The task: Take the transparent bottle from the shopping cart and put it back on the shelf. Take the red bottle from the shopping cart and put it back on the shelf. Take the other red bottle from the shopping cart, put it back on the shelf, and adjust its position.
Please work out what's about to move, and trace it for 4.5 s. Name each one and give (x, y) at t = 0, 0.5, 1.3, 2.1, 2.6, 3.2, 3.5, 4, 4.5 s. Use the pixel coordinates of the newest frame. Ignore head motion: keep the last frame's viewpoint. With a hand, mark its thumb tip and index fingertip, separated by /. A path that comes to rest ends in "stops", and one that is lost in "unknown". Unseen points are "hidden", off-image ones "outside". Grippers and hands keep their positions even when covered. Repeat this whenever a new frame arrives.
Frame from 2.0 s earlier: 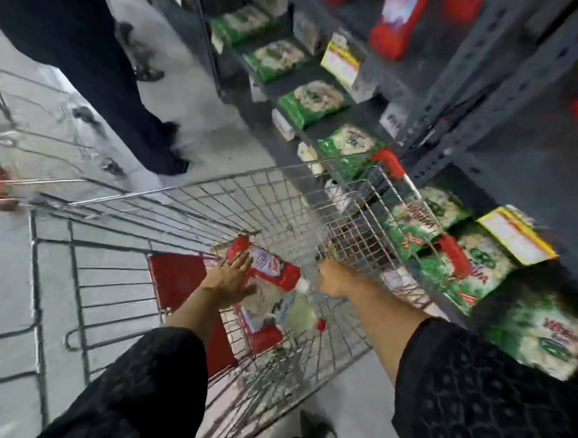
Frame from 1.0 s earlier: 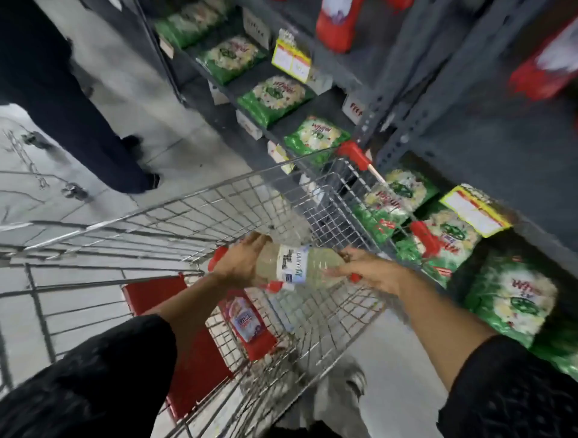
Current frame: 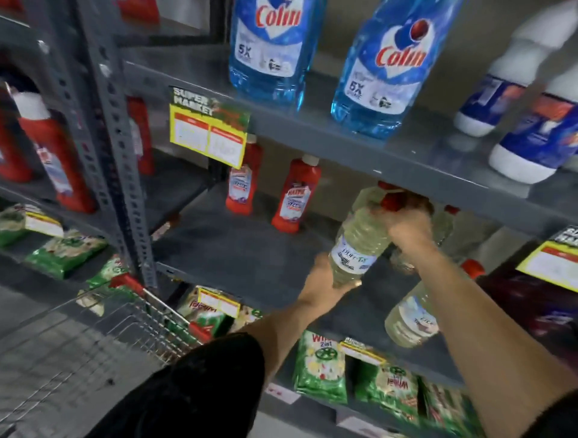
transparent bottle with red cap: (363, 237) (360, 242) hidden hidden (375, 255) stops
red Harpic bottle with white cap: outside outside outside (4, 428) (154, 258) (217, 196) stops
left hand: (358, 280)/(334, 257) (359, 282)/(335, 259) outside outside (183, 317)/(158, 290) (225, 234)/(199, 218) (195, 254)/(185, 228) outside outside
right hand: (365, 200)/(381, 196) (366, 214)/(374, 207) (60, 437)/(71, 415) (46, 409)/(55, 381) (154, 215)/(171, 203) (212, 159)/(220, 150) (219, 185)/(232, 163) (63, 382)/(68, 373) outside

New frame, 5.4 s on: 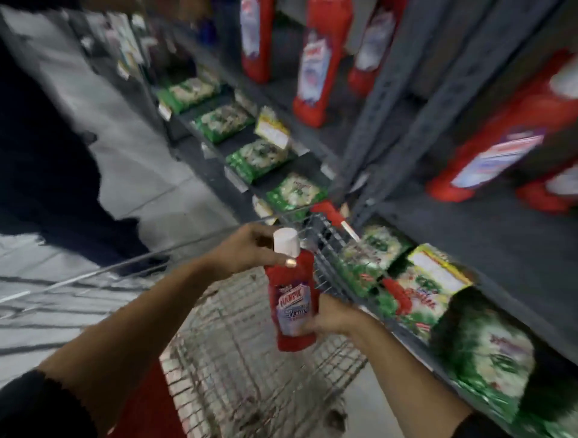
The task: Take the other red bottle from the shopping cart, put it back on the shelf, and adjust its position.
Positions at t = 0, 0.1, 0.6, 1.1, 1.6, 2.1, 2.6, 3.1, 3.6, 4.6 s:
red Harpic bottle with white cap: (506, 140) (506, 140) (506, 140) (506, 140) (494, 146) (489, 153) (509, 153) (518, 154) (569, 152) outside
red Harpic bottle with white cap: (292, 296) (341, 282) outside outside outside outside outside outside outside outside
left hand: (292, 264)/(291, 250) (359, 248)/(354, 231) outside outside (509, 194)/(437, 169) (466, 216)/(437, 181) (477, 224)/(433, 185) (459, 227)/(426, 189) (460, 232)/(428, 185) outside
right hand: (293, 336)/(289, 308) (325, 324)/(326, 291) (558, 241)/outside (564, 229)/outside (535, 243)/(570, 232) (524, 264)/(543, 256) (514, 277)/(533, 265) (517, 274)/(535, 261) (529, 293)/(568, 265) outside

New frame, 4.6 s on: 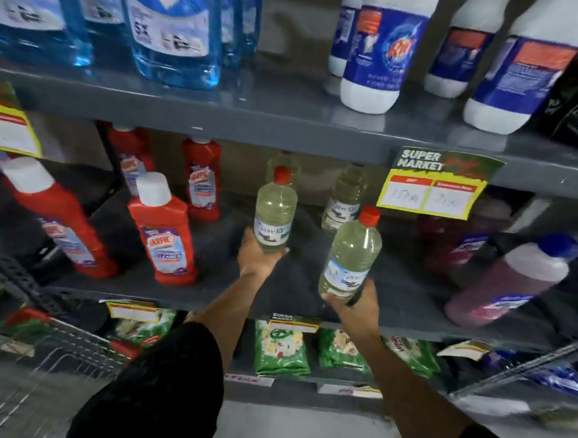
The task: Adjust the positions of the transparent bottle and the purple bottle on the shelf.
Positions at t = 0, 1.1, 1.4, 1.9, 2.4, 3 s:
transparent bottle with red cap: (275, 212) (269, 249) stops
left hand: (292, 251)/(261, 232) (283, 292)/(254, 260) (284, 291)/(255, 258) (286, 299)/(253, 258) (286, 300)/(254, 263) (277, 307)/(239, 266)
right hand: (324, 295)/(353, 274) (315, 296)/(354, 291) (315, 302)/(353, 290) (416, 299)/(448, 303) (448, 304)/(495, 306) (454, 310)/(493, 311)

